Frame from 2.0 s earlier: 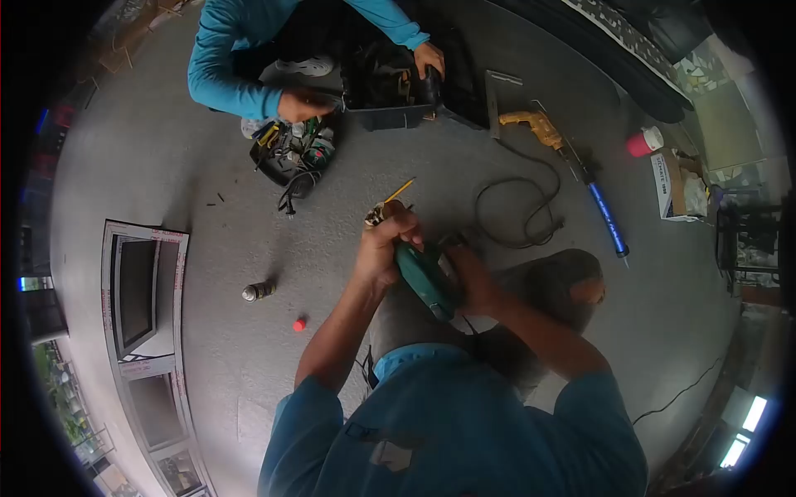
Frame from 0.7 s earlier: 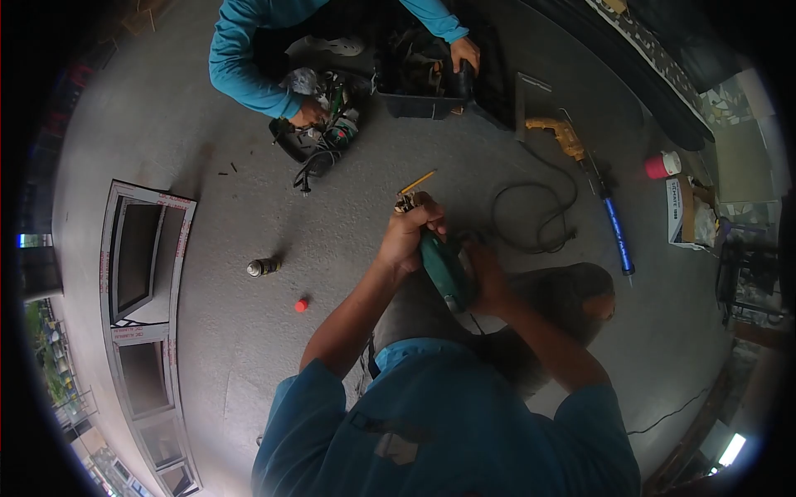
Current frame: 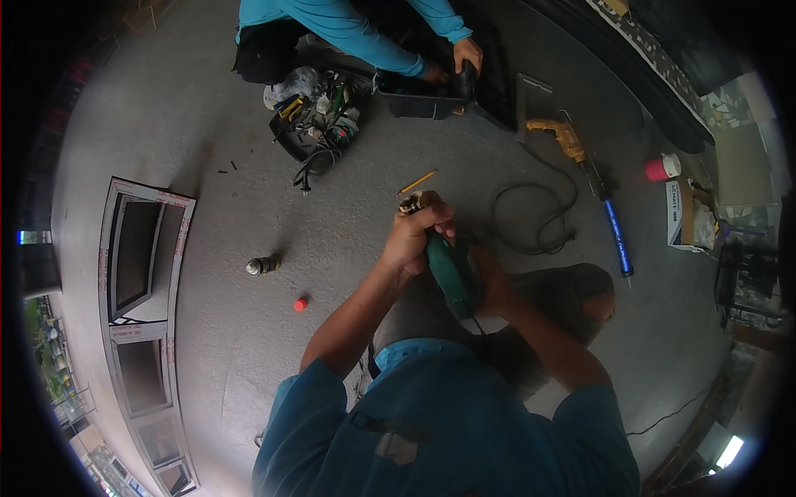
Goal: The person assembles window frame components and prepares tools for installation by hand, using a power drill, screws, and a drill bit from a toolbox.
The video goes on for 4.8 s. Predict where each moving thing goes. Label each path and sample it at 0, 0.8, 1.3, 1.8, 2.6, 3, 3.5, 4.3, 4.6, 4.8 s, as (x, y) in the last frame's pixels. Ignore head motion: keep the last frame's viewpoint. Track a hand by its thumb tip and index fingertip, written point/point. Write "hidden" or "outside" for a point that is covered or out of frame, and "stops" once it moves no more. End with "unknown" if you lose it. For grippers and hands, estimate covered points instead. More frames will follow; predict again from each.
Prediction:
green power drill: (450, 271) (455, 278) (457, 294) (450, 282) (453, 277) (456, 280) (457, 281) (455, 282) (456, 285) (447, 298)
brown cardboard scrap: (410, 205) (418, 211) (421, 218) (406, 205) (410, 206) (416, 207) (419, 210) (421, 211) (418, 217) (397, 236)
left hand: (446, 209)/(437, 216) (459, 221)/(445, 226) (463, 235)/(449, 239) (446, 219)/(428, 225) (449, 214)/(436, 220) (455, 221)/(446, 222) (460, 224)/(453, 226) (461, 226)/(448, 228) (460, 232)/(451, 234) (439, 244)/(430, 249)
right hand: (455, 300)/(462, 253) (458, 297)/(465, 253) (458, 328)/(455, 267) (458, 312)/(463, 242) (459, 299)/(460, 256) (461, 304)/(463, 255) (459, 298)/(462, 253) (454, 296)/(462, 259) (457, 296)/(465, 258) (452, 310)/(462, 263)

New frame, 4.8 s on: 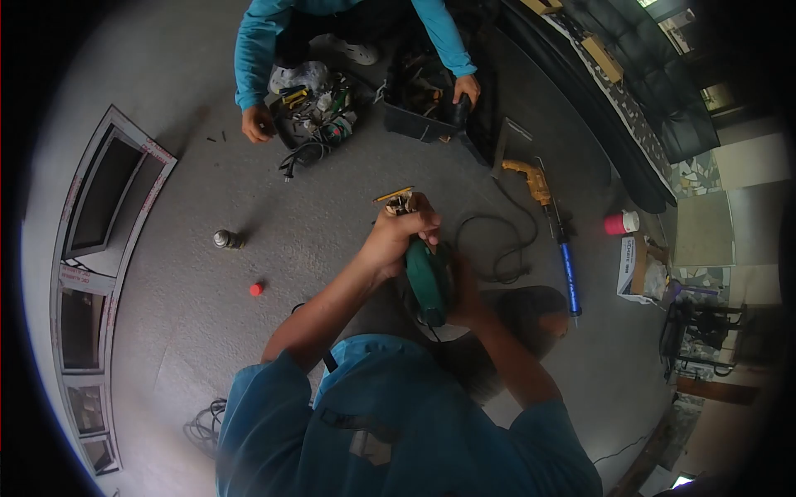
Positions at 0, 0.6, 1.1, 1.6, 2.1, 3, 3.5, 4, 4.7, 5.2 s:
green power drill: (425, 278) (397, 308) (324, 306) (327, 294) (314, 284) (288, 306) (296, 306) (282, 312) (307, 325) (312, 314)
brown cardboard scrap: (399, 205) (353, 223) (266, 251) (278, 242) (264, 255) (240, 284) (251, 283) (238, 299) (258, 323) hidden
left hand: (435, 218)/(426, 222) (377, 245)/(365, 253) (266, 253)/(266, 269) (281, 243)/(279, 259) (268, 251)/(268, 265) (245, 278)/(245, 291) (252, 280)/(252, 290) (239, 293)/(241, 301) (259, 312)/(263, 314) (270, 293)/(274, 293)
right hand: (422, 300)/(439, 256) (417, 321)/(414, 278) (370, 316)/(355, 284) (379, 325)/(341, 267) (356, 304)/(334, 268) (324, 320)/(295, 289) (325, 312)/(309, 300) (308, 313)/(283, 295) (328, 334)/(310, 323) (333, 325)/(317, 313)

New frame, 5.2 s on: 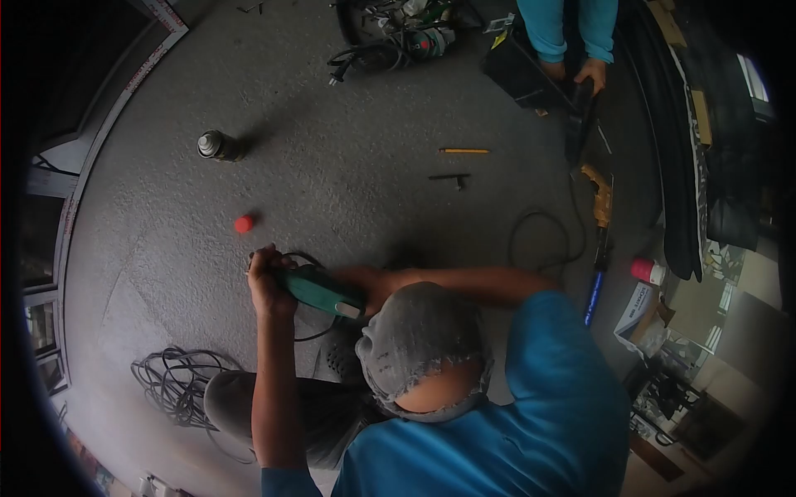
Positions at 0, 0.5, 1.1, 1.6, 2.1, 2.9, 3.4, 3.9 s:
green power drill: (321, 291) (328, 269) (349, 215) (350, 225) (319, 292) (328, 277) (318, 252) (318, 252)
brown cardboard scrap: hidden hidden (273, 239) (294, 217) stops
angle grinder with wrapped cord: (398, 51) (398, 51) (398, 51) (398, 51) (398, 51) (386, 60) (403, 79) (387, 103)
left hand: (265, 248)/(271, 249) (274, 223)/(280, 231) (242, 238)/(266, 224) (293, 205)/(306, 202) (283, 251)/(296, 257) (342, 230)/(329, 212) (325, 153)/(292, 103) unknown
right hand: (351, 317)/(330, 292) (359, 302)/(339, 271) (370, 266)/(345, 239) (365, 268)/(355, 233) (380, 247)/(364, 221) (390, 56)/(398, 27) (406, 81)/(410, 50) (399, 28)/(406, 26)

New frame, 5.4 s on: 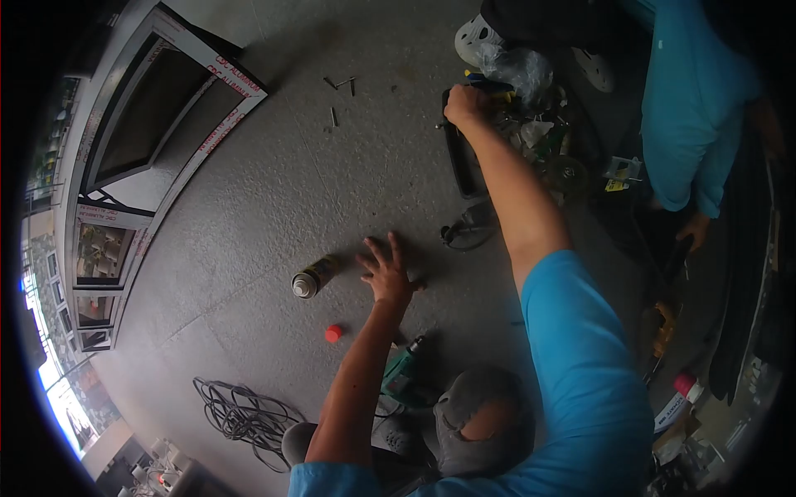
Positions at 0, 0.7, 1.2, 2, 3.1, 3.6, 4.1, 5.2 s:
green power drill: (400, 374) (400, 374) (400, 374) (402, 394) (370, 413) (367, 417) (362, 423) (385, 426)
metal drill bit: hidden (457, 100) (469, 341) (436, 332) (309, 380) (301, 391) (283, 408) (308, 399)
left hand: (420, 289)/(389, 234) (422, 290)/(392, 232) (415, 286)/(388, 237) (420, 364)/(405, 353) (344, 390)/(351, 390) (333, 401)/(339, 400) (321, 414)/(328, 415) (348, 414)/(354, 416)
right hand: (451, 106)/(456, 103) (462, 93)/(466, 96) (477, 334)/(474, 336) (439, 326)/(439, 326) (411, 420)/(388, 404) (401, 417)/(373, 407) (386, 410)/(370, 409) (407, 425)/(387, 409)

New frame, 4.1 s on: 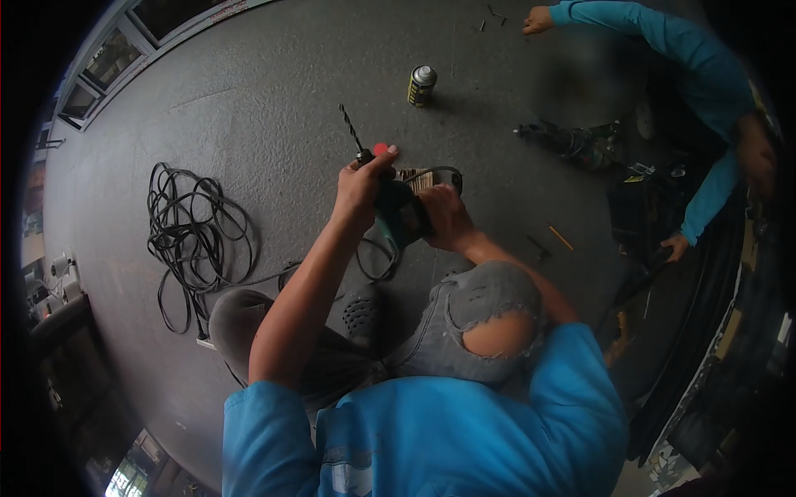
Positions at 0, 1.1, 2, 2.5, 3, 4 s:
green power drill: (398, 211) (416, 233) (452, 215) (435, 218) (414, 226) (419, 236)
brown cardboard scrap: (417, 180) (417, 180) (419, 182) (413, 168) (389, 176) (390, 182)
metal drill bit: (350, 125) (366, 148) (426, 140) (399, 146) (361, 158) (377, 155)
left hand: (394, 150)/(386, 166) (414, 173)/(413, 184) (424, 189)/(408, 183) (387, 163)/(418, 160) (376, 167)/(402, 166) (419, 183)/(410, 189)
right hand: (420, 220)/(417, 199) (425, 256)/(426, 217) (461, 247)/(471, 207) (451, 250)/(457, 205) (429, 244)/(432, 208) (418, 252)/(421, 212)

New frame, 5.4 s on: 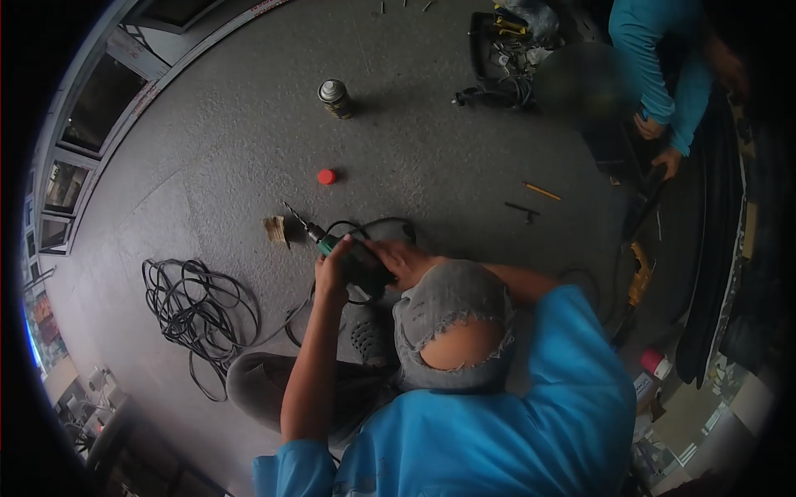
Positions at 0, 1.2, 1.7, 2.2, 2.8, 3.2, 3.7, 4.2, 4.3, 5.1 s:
green power drill: (356, 263) (353, 274) (368, 259) (375, 257) (383, 253) (387, 248) (391, 251) (406, 242) (406, 246) (384, 250)
metal drill bit: (294, 212) (304, 231) (327, 206) (343, 196) (358, 187) (365, 180) (378, 172) (418, 169) (420, 177) (373, 182)
dark T-shaped chuck key: (524, 211) (524, 211) (522, 211) (424, 191) (390, 205) (384, 207) (410, 188) (420, 187) (426, 186) (404, 195)
left hand: (341, 237)/(348, 246) (346, 256)/(350, 253) (363, 245)/(366, 240) (373, 238)/(373, 232) (382, 233)/(379, 228) (385, 226)/(380, 222) (402, 224)/(379, 223) (397, 213)/(406, 208) (401, 215)/(409, 212) (379, 220)/(382, 221)
right hand: (384, 286)/(366, 244) (365, 104)/(367, 74) (521, 223)/(529, 210) (428, 208)/(425, 191) (390, 211)/(385, 204) (391, 210)/(387, 205) (375, 213)/(395, 181) (408, 190)/(416, 187) (411, 195)/(417, 191) (397, 212)/(395, 200)

